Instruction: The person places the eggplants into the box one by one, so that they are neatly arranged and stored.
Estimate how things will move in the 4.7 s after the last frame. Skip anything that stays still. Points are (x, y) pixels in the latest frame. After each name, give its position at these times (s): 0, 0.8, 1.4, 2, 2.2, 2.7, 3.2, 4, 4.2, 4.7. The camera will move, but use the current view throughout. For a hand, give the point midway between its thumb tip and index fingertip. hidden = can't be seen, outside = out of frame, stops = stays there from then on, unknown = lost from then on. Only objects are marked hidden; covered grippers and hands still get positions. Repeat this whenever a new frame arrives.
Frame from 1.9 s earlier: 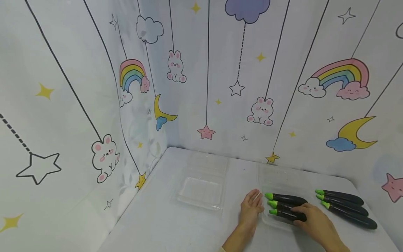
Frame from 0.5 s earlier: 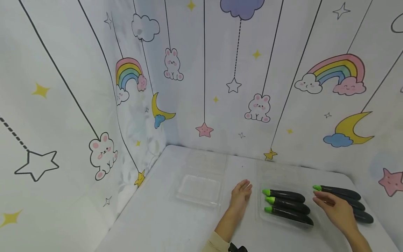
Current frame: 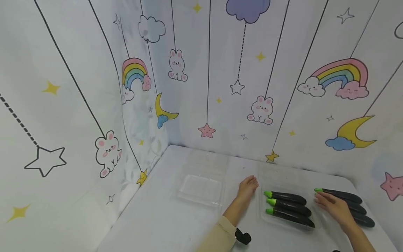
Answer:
right hand: (320, 194) (314, 193) (316, 192) (316, 191) (315, 192) (317, 193) (316, 193) (318, 192) (318, 194) (323, 206)

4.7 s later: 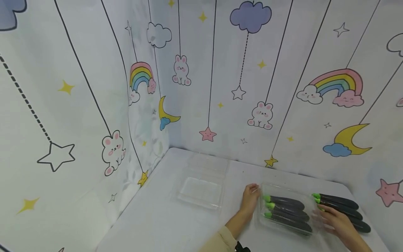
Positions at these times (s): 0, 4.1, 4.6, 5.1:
dark eggplant with green stem: (289, 221) (290, 208) stops
clear plastic clamshell box: (287, 210) (290, 198) stops
left hand: (261, 188) (269, 203) (269, 201) (263, 199)
right hand: (321, 210) (326, 218) (325, 215) (325, 219)

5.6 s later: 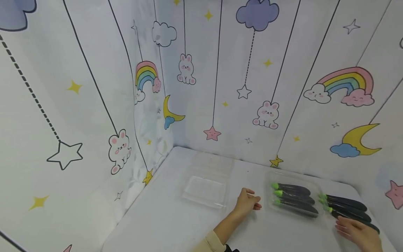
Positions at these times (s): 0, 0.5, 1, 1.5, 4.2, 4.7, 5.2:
dark eggplant with green stem: (353, 219) (343, 217) (346, 217) (347, 217) hidden hidden hidden
left hand: (260, 195) (252, 191) (233, 187) (210, 182) (183, 183) (187, 183) (189, 184)
right hand: (345, 223) (352, 220) (355, 221) (357, 221) unknown

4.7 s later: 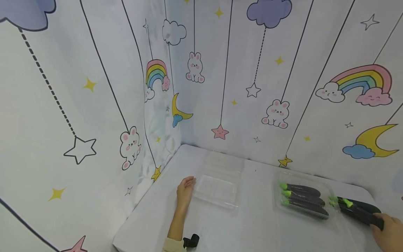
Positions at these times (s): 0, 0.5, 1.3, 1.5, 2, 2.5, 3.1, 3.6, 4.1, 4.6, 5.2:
dark eggplant with green stem: hidden hidden (352, 201) (348, 199) (338, 196) (330, 193) (316, 190) (305, 188) (296, 186) (284, 183) (275, 184)
clear plastic clamshell box: (219, 183) (221, 184) (223, 186) (223, 186) (227, 186) (229, 188) (231, 188) (234, 189) stops
left hand: (195, 181) (196, 182) (198, 183) (199, 184) (203, 184) (205, 185) (209, 186) (210, 188) stops

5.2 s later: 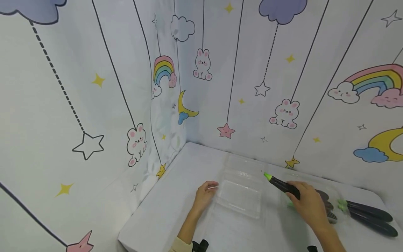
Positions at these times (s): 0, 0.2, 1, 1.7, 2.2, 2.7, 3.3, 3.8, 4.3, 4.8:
dark eggplant with green stem: (282, 185) (279, 185) (266, 181) (253, 182) (246, 182) (242, 182) stops
right hand: (290, 190) (287, 190) (274, 184) (259, 185) (252, 185) (249, 186) stops

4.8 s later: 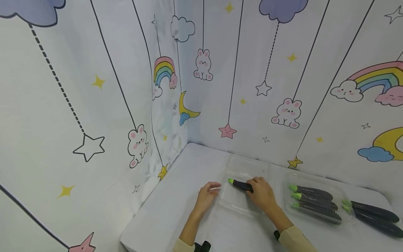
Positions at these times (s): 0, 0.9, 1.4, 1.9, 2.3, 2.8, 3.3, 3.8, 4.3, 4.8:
right hand: (250, 189) (251, 188) (257, 187) (269, 185) (278, 186) (293, 187) (308, 190) (320, 193) (330, 194) (343, 198)

